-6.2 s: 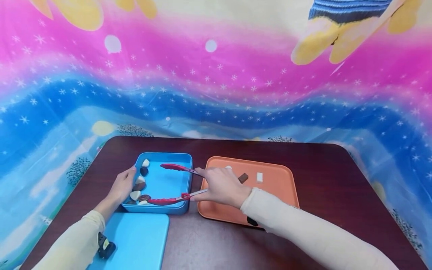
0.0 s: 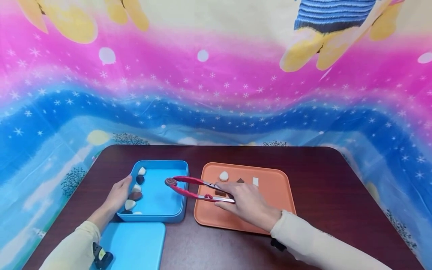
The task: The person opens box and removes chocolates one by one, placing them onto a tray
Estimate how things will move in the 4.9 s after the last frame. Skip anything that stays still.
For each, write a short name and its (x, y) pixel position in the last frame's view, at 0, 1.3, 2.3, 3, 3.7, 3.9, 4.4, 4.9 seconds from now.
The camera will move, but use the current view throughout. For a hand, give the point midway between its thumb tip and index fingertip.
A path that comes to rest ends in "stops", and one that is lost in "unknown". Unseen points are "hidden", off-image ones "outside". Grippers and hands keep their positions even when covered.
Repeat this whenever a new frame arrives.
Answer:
red-tipped metal tongs: (202, 190) (242, 200) (270, 207) (289, 201) (294, 199) (295, 200) (293, 194) (271, 193)
oval brown chocolate: (171, 182) (208, 188) (237, 191) (256, 181) (265, 180) stops
right hand: (216, 196) (256, 208) (285, 216) (304, 211) (307, 208) (307, 207) (303, 202) (281, 202)

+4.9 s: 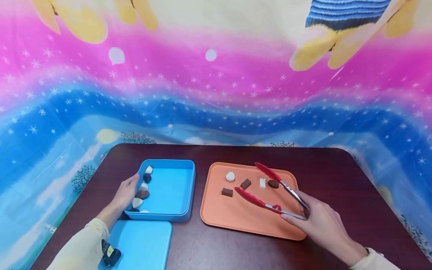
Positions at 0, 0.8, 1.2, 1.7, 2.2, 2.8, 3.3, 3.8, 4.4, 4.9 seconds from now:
red-tipped metal tongs: (278, 195) (235, 194) (222, 195) (213, 193) (202, 192) (191, 192) (185, 194) (177, 197) (171, 200) (169, 196)
right hand: (288, 204) (247, 203) (234, 204) (223, 200) (213, 199) (201, 197) (195, 196) (187, 199) (181, 203) (181, 198)

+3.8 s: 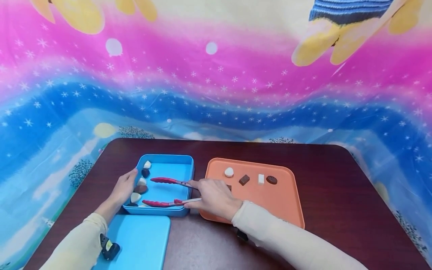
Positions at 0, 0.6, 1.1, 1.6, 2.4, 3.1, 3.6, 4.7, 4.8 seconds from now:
red-tipped metal tongs: (176, 193) (170, 196) (168, 191) (164, 192) (168, 195) (176, 192) (176, 191) (196, 185) (197, 185)
oval white chocolate: (142, 206) hidden hidden hidden (148, 201) (154, 195) (153, 192) (170, 179) (172, 178)
right hand: (186, 194) (180, 199) (180, 194) (179, 192) (180, 197) (188, 195) (190, 194) (208, 192) (210, 192)

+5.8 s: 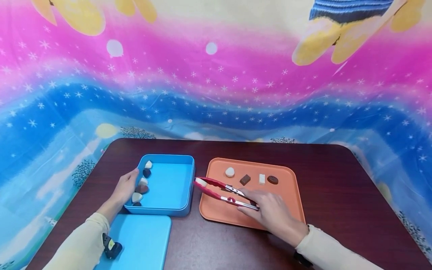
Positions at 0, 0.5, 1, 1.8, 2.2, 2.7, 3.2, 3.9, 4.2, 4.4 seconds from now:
red-tipped metal tongs: (227, 194) (245, 199) (266, 203) (286, 206) (290, 207) (298, 201) (284, 193) (255, 190) (241, 189) (229, 188)
oval white chocolate: (200, 182) (219, 186) (240, 188) (259, 187) (263, 187) (266, 192) stops
right hand: (240, 201) (258, 206) (278, 211) (297, 215) (302, 216) (314, 211) (296, 203) (264, 199) (251, 195) (240, 194)

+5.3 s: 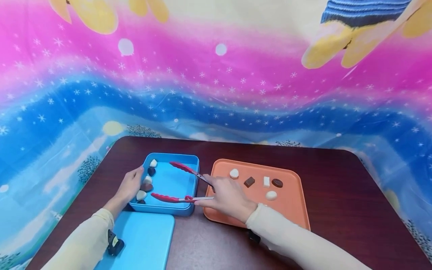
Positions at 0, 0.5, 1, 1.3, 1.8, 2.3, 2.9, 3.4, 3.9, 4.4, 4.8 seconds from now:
red-tipped metal tongs: (190, 187) (172, 193) (165, 196) (164, 197) (165, 196) (168, 196) (185, 189) (197, 189) (210, 190) (224, 195) (236, 199)
small dark chocolate: (141, 202) (141, 202) (141, 202) (141, 202) (138, 200) (142, 198) (157, 186) (167, 179) (179, 178) (192, 181) (204, 182)
right hand: (199, 190) (185, 195) (178, 195) (178, 196) (179, 197) (182, 198) (199, 194) (212, 195) (224, 198) (236, 202) (248, 208)

